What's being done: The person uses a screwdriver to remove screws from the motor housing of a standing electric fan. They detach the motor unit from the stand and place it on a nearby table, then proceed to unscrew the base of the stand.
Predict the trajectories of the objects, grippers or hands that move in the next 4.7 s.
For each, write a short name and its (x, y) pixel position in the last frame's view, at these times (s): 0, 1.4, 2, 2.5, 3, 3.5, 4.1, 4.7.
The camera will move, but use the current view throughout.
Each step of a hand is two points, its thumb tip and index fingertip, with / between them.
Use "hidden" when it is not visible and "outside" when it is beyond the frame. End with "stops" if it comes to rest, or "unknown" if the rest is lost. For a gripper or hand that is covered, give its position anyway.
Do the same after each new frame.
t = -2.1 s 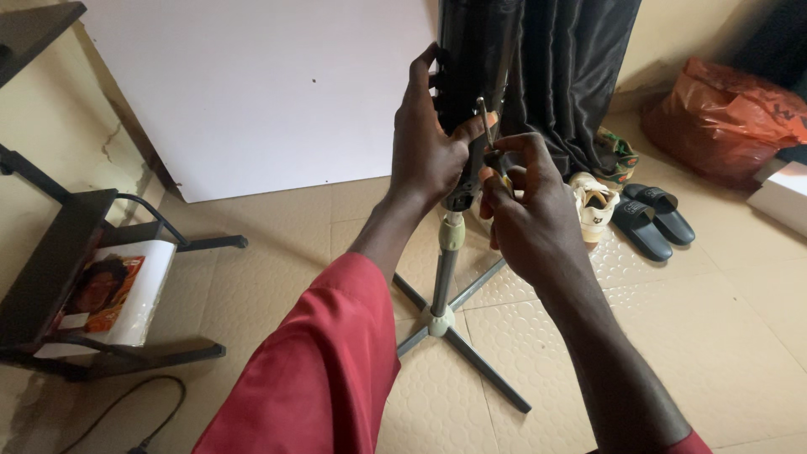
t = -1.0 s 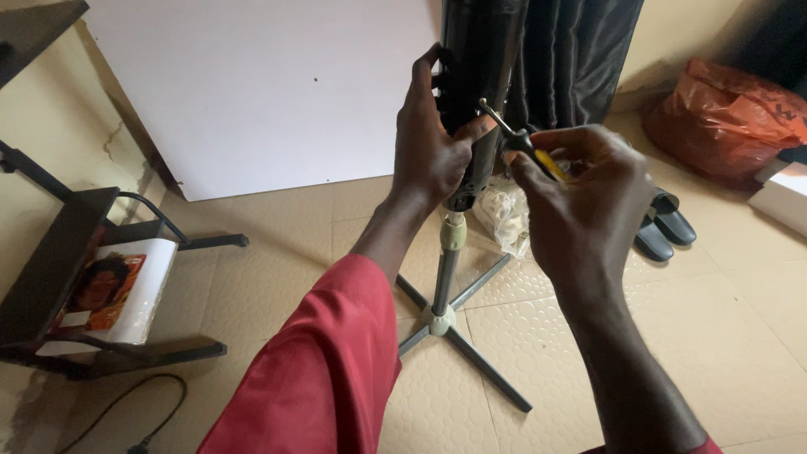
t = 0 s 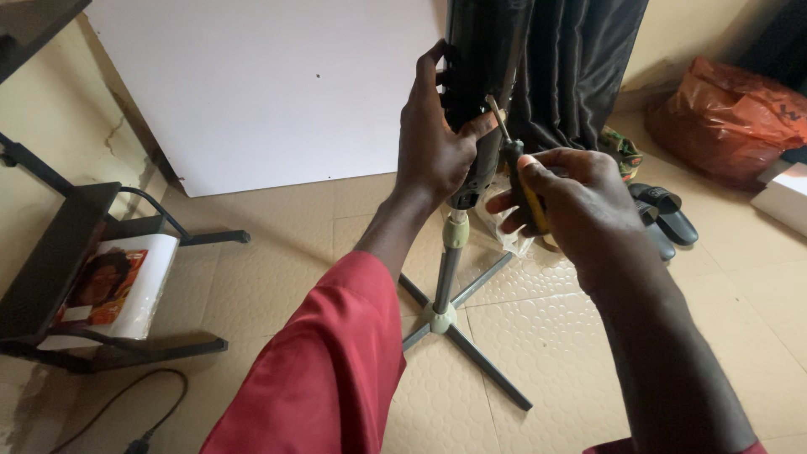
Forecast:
black and yellow screwdriver: (520, 170) (528, 154) (548, 134) (541, 141) (570, 161) (563, 182) (591, 137) (540, 174)
left hand: (500, 113)/(457, 46) (499, 115)/(454, 49) (496, 113)/(453, 46) (496, 110)/(425, 36) (485, 134)/(434, 73) (431, 220)/(403, 192) (490, 93)/(433, 40) (513, 35)/(474, 7)
right hand: (526, 158)/(511, 174) (520, 164)/(541, 158) (560, 144)/(566, 145) (539, 152)/(557, 148) (588, 144)/(561, 155) (573, 155)/(550, 176) (543, 144)/(541, 142) (521, 141)/(528, 145)

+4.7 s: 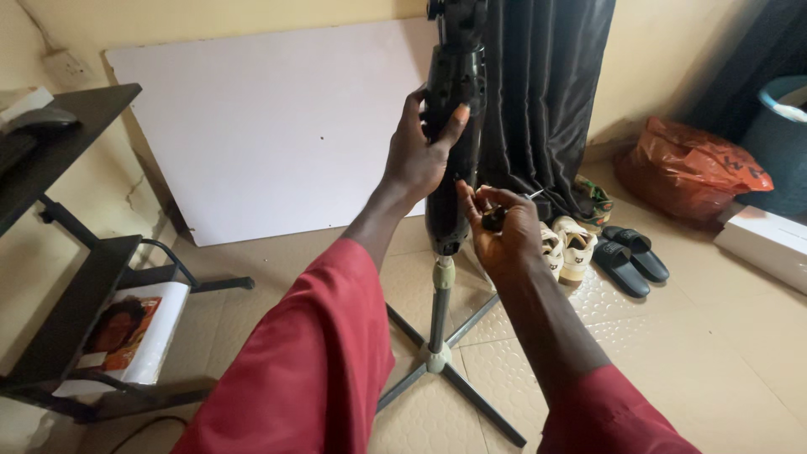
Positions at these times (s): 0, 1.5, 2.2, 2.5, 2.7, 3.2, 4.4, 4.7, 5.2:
black and yellow screwdriver: (501, 214) (571, 269) (586, 258) (568, 222) (531, 194) (524, 171) (523, 162) stops
curved black plastic cover: (463, 156) (531, 215) (532, 206) (494, 184) (463, 160) (460, 140) stops
left hand: (467, 111)/(439, 89) (443, 156)/(436, 138) (446, 152)/(424, 123) (440, 112)/(420, 78) (435, 96)/(411, 49) (449, 111)/(422, 44) (460, 130)/(421, 64) stops
right hand: (484, 188)/(489, 191) (534, 258)/(547, 256) (545, 242)/(560, 236) (508, 225)/(523, 207) (478, 196)/(491, 179) (472, 178)/(485, 162) (471, 169)/(482, 153) stops

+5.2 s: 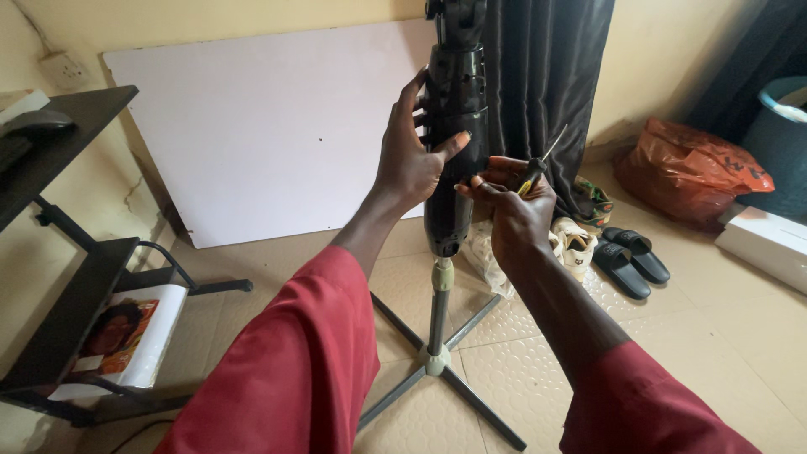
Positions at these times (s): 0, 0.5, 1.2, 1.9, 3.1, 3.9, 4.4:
black and yellow screwdriver: (533, 172) (528, 167) (512, 163) (512, 169) (496, 162) (442, 273) (349, 302)
left hand: (468, 138)/(428, 68) (463, 133)/(428, 71) (469, 130)/(425, 70) (472, 136)/(428, 75) (475, 153)/(433, 83) (388, 309)/(361, 289) (291, 281)/(279, 279)
right hand: (478, 181)/(493, 164) (474, 180)/(486, 160) (457, 181)/(483, 138) (451, 188)/(480, 146) (455, 181)/(483, 144) (415, 296)/(412, 279) (339, 319)/(335, 314)

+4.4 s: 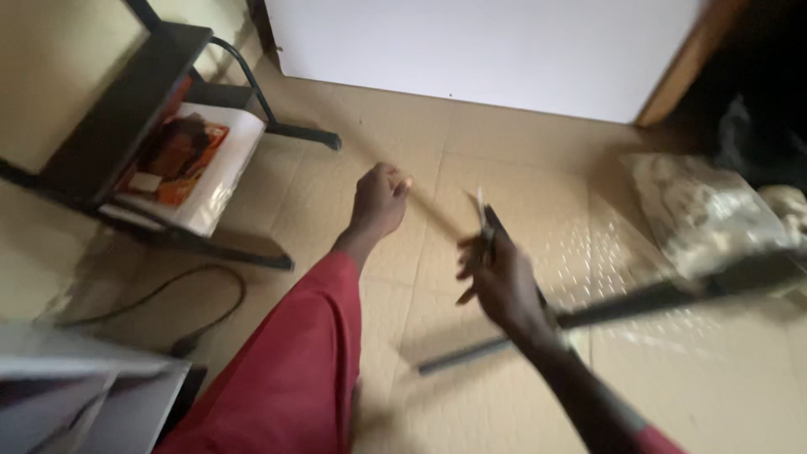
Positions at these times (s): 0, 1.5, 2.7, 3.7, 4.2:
black and yellow screwdriver: (487, 242) (427, 302) outside outside outside
left hand: (409, 181)/(394, 173) (345, 141)/(340, 141) outside/(800, 229) outside outside
right hand: (467, 259)/(462, 249) (424, 310)/(423, 300) outside outside outside

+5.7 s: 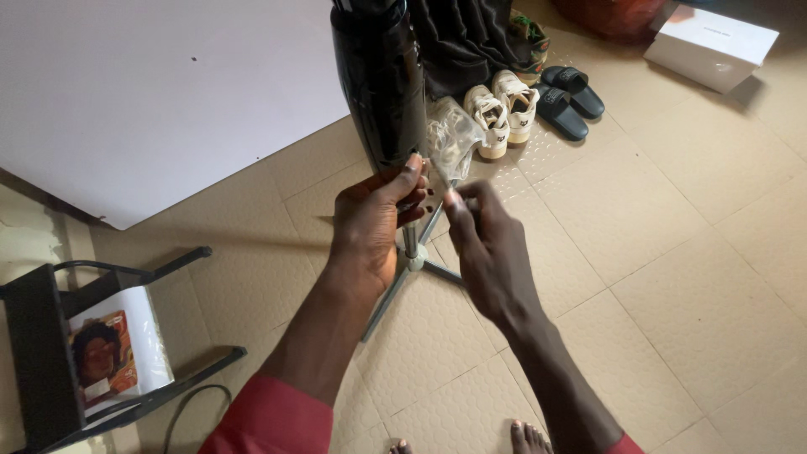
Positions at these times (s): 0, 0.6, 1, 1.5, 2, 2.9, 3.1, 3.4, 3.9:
black and yellow screwdriver: (451, 193) (458, 199) (454, 203) (464, 171) (460, 171) (459, 173) (454, 179) (444, 196) (463, 177)
left hand: (419, 166)/(425, 174) (420, 172)/(426, 180) (420, 175)/(427, 183) (410, 172)/(360, 148) (437, 164)/(382, 105) (433, 167)/(378, 110) stops
right hand: (454, 198)/(450, 220) (427, 193)/(435, 171) (429, 188)/(434, 177) (440, 158)/(439, 159) (439, 159)/(434, 155) (433, 159)/(434, 162) (433, 166)/(427, 164) (420, 179)/(424, 161) (430, 162)/(426, 160)

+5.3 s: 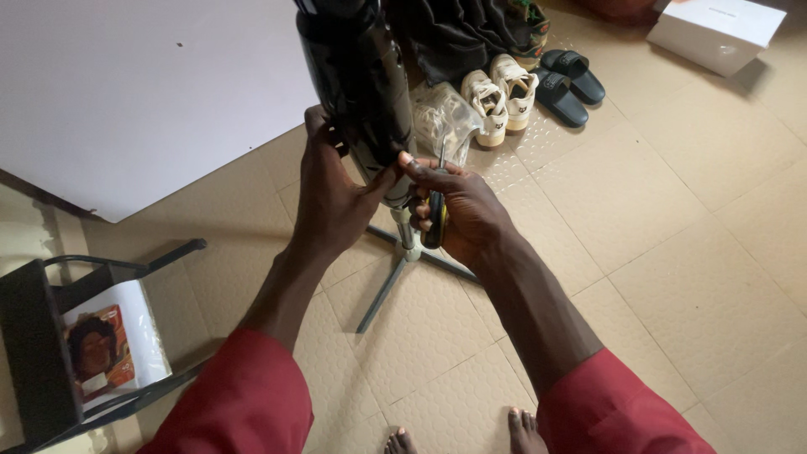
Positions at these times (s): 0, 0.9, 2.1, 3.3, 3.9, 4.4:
black and yellow screwdriver: (436, 208) (430, 205) (430, 188) (439, 185) (446, 200) (449, 197)
right hand: (406, 158)/(406, 168) (437, 210)/(415, 188) (437, 189)/(428, 175) (440, 184)/(435, 199) (433, 208)/(447, 202) (443, 209)/(457, 201)

